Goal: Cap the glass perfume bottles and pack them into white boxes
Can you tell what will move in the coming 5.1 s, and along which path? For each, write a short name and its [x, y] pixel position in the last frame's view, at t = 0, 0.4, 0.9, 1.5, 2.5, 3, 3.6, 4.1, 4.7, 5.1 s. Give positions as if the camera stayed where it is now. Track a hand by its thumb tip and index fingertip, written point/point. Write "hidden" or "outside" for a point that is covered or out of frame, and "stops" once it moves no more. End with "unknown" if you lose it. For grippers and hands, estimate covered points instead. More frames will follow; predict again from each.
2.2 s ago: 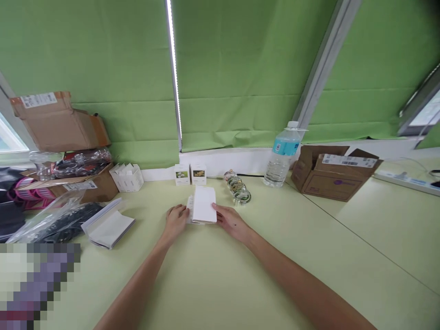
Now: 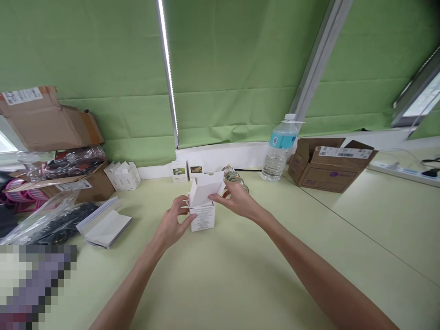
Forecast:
white perfume box: [202, 217] [203, 216] [203, 216] [204, 216] [201, 215] [203, 210] [195, 202] [194, 200] stops
white cardboard insert: [206, 190] [205, 194] [204, 195] [201, 198] [199, 200] [201, 198] hidden hidden hidden hidden
glass perfume bottle: [245, 189] [245, 189] [245, 189] [245, 189] [245, 189] [245, 189] [245, 190] [244, 187] [218, 213] [215, 213]
left hand: [195, 214]/[190, 201] [195, 215]/[191, 201] [196, 215]/[190, 201] [196, 215]/[189, 198] [193, 207]/[194, 205] [198, 214]/[189, 196] [193, 216]/[192, 206] [192, 213]/[189, 203] [206, 223]/[203, 213] [208, 221]/[206, 215]
right hand: [212, 196]/[210, 191] [209, 194]/[206, 189] [208, 191]/[208, 192] [206, 193]/[204, 192] [207, 231]/[202, 205] [244, 186]/[244, 179] [244, 193]/[242, 188] [242, 192]/[240, 186] [220, 219]/[216, 209] [247, 197]/[240, 196]

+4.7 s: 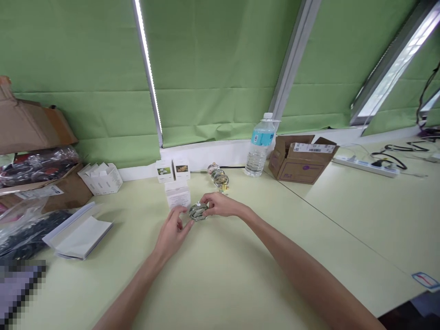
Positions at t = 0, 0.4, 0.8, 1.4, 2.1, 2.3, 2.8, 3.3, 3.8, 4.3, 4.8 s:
glass perfume bottle: [198, 212] [196, 212] [197, 213] [195, 216] [193, 218] [192, 218] [192, 219] [194, 218] [194, 218] stops
small metallic bottle cap: hidden hidden hidden hidden hidden hidden hidden hidden hidden [219, 191] [206, 189]
small bottle neck fitting: hidden hidden [223, 194] [198, 203] [194, 208] [194, 208] [193, 208] [197, 207] stops
right hand: [204, 217]/[201, 206] [230, 193]/[224, 193] [230, 196]/[223, 196] [201, 201]/[203, 204] [195, 206]/[201, 208] [195, 206]/[201, 208] [195, 205]/[203, 212] [195, 209]/[200, 209] [194, 211]/[200, 209] [223, 188]/[221, 188] [206, 191]/[206, 188]

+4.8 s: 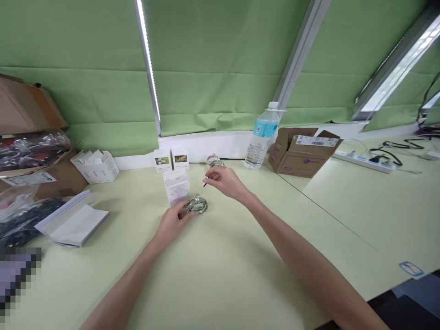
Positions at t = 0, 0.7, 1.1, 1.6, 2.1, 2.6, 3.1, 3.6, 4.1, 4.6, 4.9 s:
white perfume box: [177, 188] [177, 188] [177, 188] [177, 188] [179, 191] [191, 198] stops
glass perfume bottle: [197, 205] [194, 208] [196, 207] [196, 207] [195, 207] [195, 176] [193, 179] [192, 187] [191, 189] stops
small metallic bottle cap: [206, 180] [194, 196] [196, 195] [197, 194] [197, 195] [212, 164] [205, 171] [192, 179] [194, 183] [193, 189] hidden
left hand: [193, 213]/[193, 205] [192, 213]/[193, 206] [193, 213]/[194, 206] [188, 208]/[186, 202] [175, 188]/[175, 181] [187, 192]/[190, 191] [186, 190]/[186, 180] [191, 197]/[188, 179] [192, 200]/[189, 180] stops
right hand: [206, 182]/[206, 179] [193, 198]/[197, 200] [194, 203]/[197, 196] [198, 209]/[201, 205] [198, 209]/[202, 206] [205, 177]/[207, 177] [198, 182]/[200, 178] [195, 190]/[196, 188] [196, 191]/[199, 192] [191, 191]/[197, 197] [193, 189]/[196, 198]

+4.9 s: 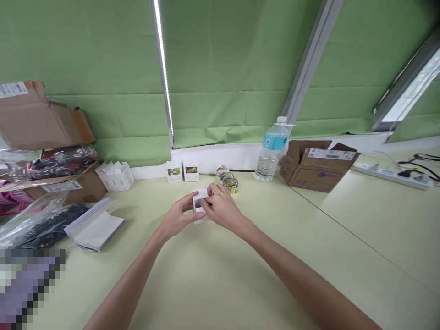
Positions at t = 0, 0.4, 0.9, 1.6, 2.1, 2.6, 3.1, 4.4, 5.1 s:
white perfume box: [200, 209] [205, 207] [206, 208] [206, 208] [206, 209] [206, 210] [204, 210] [195, 205] [174, 175]
left hand: [204, 214]/[200, 192] [200, 206]/[194, 191] [198, 202]/[200, 200] [196, 199]/[198, 193] [200, 203]/[203, 196] [200, 204]/[204, 197] [199, 210]/[204, 200] [191, 213]/[191, 204] [173, 184]/[168, 181]
right hand: [203, 200]/[206, 209] [217, 186]/[216, 195] [215, 196]/[217, 204] [214, 198]/[207, 193] [215, 199]/[209, 194] [215, 199]/[208, 195] [212, 210]/[209, 196] [208, 217]/[202, 209] [207, 217]/[202, 213]

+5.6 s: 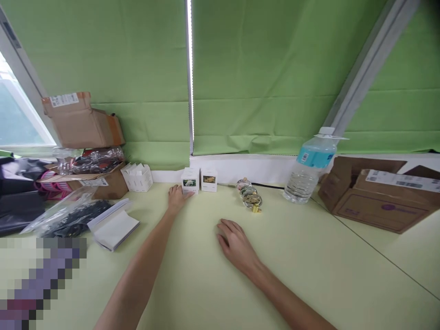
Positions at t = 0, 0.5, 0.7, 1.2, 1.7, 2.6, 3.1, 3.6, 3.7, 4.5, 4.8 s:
white perfume box: hidden hidden hidden [143, 178] [147, 178] [200, 219] [206, 221] [205, 220] [205, 219] [205, 219] [204, 223]
white cardboard insert: hidden hidden hidden hidden hidden [110, 227] [110, 227] [110, 229] [110, 228] [124, 201] [161, 211]
left hand: [192, 193]/[184, 189] [181, 196]/[180, 197] [174, 193]/[173, 191] [143, 178]/[140, 170] [147, 179]/[143, 178] [190, 223]/[191, 225] [167, 205]/[168, 198] [114, 214]/[111, 211] [115, 215]/[112, 212] [113, 186]/[115, 187] [141, 192]/[143, 194]
right hand: [222, 236]/[217, 228] [221, 237]/[217, 227] [221, 237]/[217, 226] [220, 237]/[218, 225] [220, 236]/[217, 225] [210, 236]/[210, 217] [211, 237]/[210, 226] [210, 238]/[210, 229] [210, 238]/[211, 229] [211, 238]/[210, 228] [210, 236]/[215, 219]

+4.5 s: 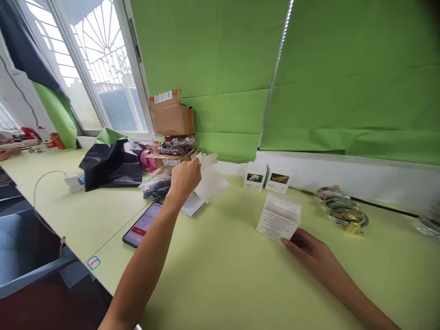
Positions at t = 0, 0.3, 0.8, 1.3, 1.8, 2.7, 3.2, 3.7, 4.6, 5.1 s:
white perfume box: [278, 220] [279, 223] hidden hidden hidden [290, 227] [285, 228] [284, 225] [287, 225] [291, 229]
white cardboard insert: [208, 181] [248, 196] [294, 236] [308, 234] [307, 231] [334, 199] [306, 193] [307, 197] [302, 198] [306, 200]
left hand: [199, 166]/[197, 168] [227, 175]/[225, 178] [276, 211]/[275, 209] [309, 232]/[308, 229] [329, 279]/[294, 216] [280, 209]/[269, 186] [286, 219]/[286, 207] [280, 218]/[270, 206] [280, 215]/[269, 206] [281, 215]/[276, 211]
right hand: [286, 242]/[282, 231] [289, 239]/[292, 223] [307, 252]/[288, 234] [316, 241]/[299, 225] [316, 240]/[296, 225] [348, 213]/[334, 207] [315, 202]/[306, 194] [317, 206]/[309, 198] [313, 205]/[309, 190] [321, 200]/[308, 191]

